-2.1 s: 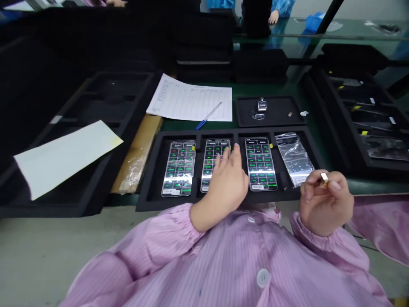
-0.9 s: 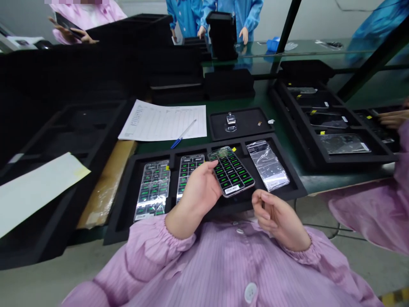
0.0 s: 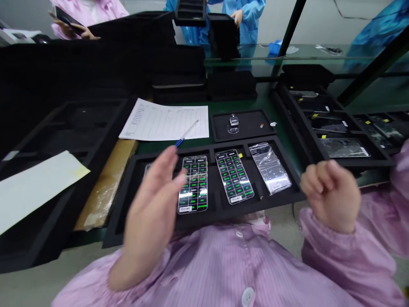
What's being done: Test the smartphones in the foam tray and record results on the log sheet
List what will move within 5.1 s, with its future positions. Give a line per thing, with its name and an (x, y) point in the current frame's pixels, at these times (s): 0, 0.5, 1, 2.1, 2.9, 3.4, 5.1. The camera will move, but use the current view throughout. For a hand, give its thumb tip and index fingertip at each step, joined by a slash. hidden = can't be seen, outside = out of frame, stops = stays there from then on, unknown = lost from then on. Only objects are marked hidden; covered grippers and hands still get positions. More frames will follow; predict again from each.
left hand: (187, 174)/(179, 151) (95, 198)/(78, 185) unknown
right hand: (318, 157)/(324, 186) (254, 113)/(256, 116) (270, 126)/(272, 124) (208, 201)/(211, 189) (244, 187)/(244, 166) (248, 183)/(248, 162) (210, 179)/(238, 151)

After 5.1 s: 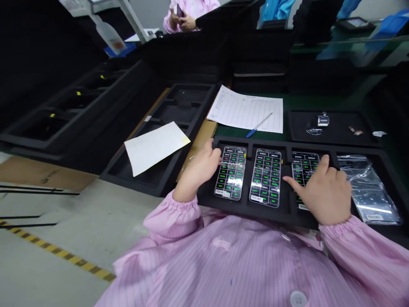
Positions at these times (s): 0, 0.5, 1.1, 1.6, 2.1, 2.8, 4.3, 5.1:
left hand: (215, 149)/(214, 140) (232, 150)/(218, 138) (244, 165)/(228, 141) (244, 165)/(224, 139) (262, 186)/(257, 153) (259, 186)/(256, 152) (226, 181)/(234, 168) (233, 185)/(239, 168)
right hand: (285, 174)/(327, 154) (285, 174)/(329, 155) (286, 182)/(295, 161) (284, 186)/(290, 165) (282, 193)/(288, 165) (278, 195)/(290, 162) (338, 193)/(326, 180) (343, 199)/(339, 181)

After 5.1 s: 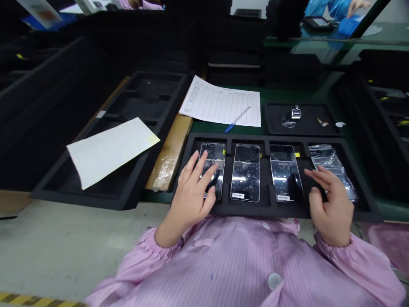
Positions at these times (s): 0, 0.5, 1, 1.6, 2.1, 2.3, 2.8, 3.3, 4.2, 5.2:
smartphone in loose plastic film: (332, 171) (332, 171) (327, 166) (337, 174) (277, 188) (274, 190) (273, 188) (262, 167) (244, 156) (213, 152)
left hand: (211, 186)/(218, 167) (199, 177)/(192, 149) (202, 173)/(193, 143) (223, 181)/(218, 151) (261, 174)/(277, 174) (266, 188)/(271, 170) (273, 193)/(274, 172) (257, 161)/(257, 161) (242, 152)/(235, 148) (216, 148)/(208, 140)
right hand: (315, 188)/(310, 171) (328, 189)/(341, 168) (316, 170)/(342, 159) (327, 170)/(349, 162) (345, 212)/(314, 171) (304, 220)/(293, 179) (291, 206)/(293, 183) (284, 210)/(265, 207) (264, 200)/(265, 206) (319, 114)/(323, 118)

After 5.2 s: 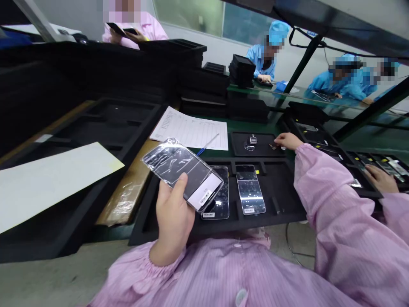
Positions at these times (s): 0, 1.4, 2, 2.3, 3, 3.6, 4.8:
smartphone in loose plastic film: (183, 175) (216, 174) (207, 177) (198, 178) (227, 186) (218, 184) (151, 191)
small metal USB test plug: (275, 144) (236, 208) (232, 219) (230, 218) hidden hidden hidden
left hand: (187, 171)/(179, 165) (209, 167)/(209, 166) (204, 175)/(200, 171) (198, 182)/(191, 167) (224, 175)/(222, 182) (215, 185)/(211, 174) (130, 189)/(149, 177)
right hand: (271, 141)/(274, 145) (239, 208)/(244, 215) (233, 215)/(236, 220) (234, 218)/(236, 221) (234, 215)/(234, 215) (224, 222)/(226, 230) (224, 231)/(223, 237)

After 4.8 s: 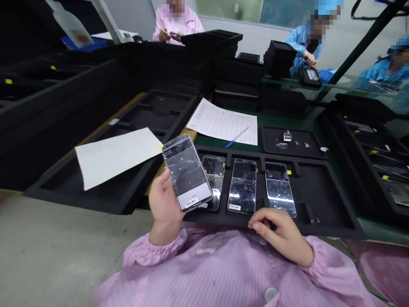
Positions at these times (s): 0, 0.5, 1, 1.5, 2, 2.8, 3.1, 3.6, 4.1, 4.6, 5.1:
smartphone in loose plastic film: (187, 173) (204, 184) (205, 185) (204, 184) (205, 183) (206, 184) (241, 199) (248, 198) (249, 198) (249, 200) (247, 189)
left hand: (172, 168)/(187, 161) (194, 179)/(200, 167) (195, 182)/(202, 168) (197, 182)/(201, 168) (197, 180)/(201, 168) (199, 182)/(204, 167) (230, 190)/(233, 176) (234, 188)/(245, 176) (240, 192)/(247, 178) (242, 198)/(247, 181) (232, 175)/(242, 174)
right hand: (251, 224)/(249, 230) (245, 214)/(242, 218) (247, 211)/(245, 217) (251, 207)/(247, 211) (295, 140)/(286, 134) (292, 162)/(285, 144) (269, 196)/(246, 189) (259, 211)/(251, 183) (256, 214)/(251, 185) (257, 214)/(251, 187) (281, 188)/(254, 185)

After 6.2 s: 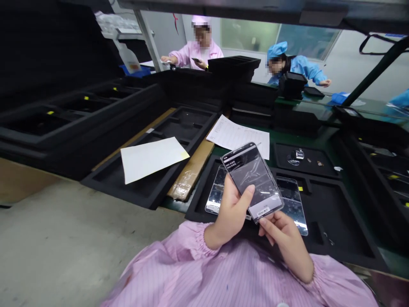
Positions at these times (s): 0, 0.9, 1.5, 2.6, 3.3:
smartphone in loose plastic film: (252, 182) (249, 189) (263, 196) (278, 205) (283, 202)
small metal USB test plug: (266, 220) (322, 165) stops
left hand: (252, 184)/(244, 170) (240, 183)/(243, 173) (256, 188)/(258, 180) unknown
right hand: (258, 216)/(261, 226) (319, 161)/(326, 160) (278, 224)/(279, 191) (295, 202)/(281, 191) (310, 200)/(284, 192)

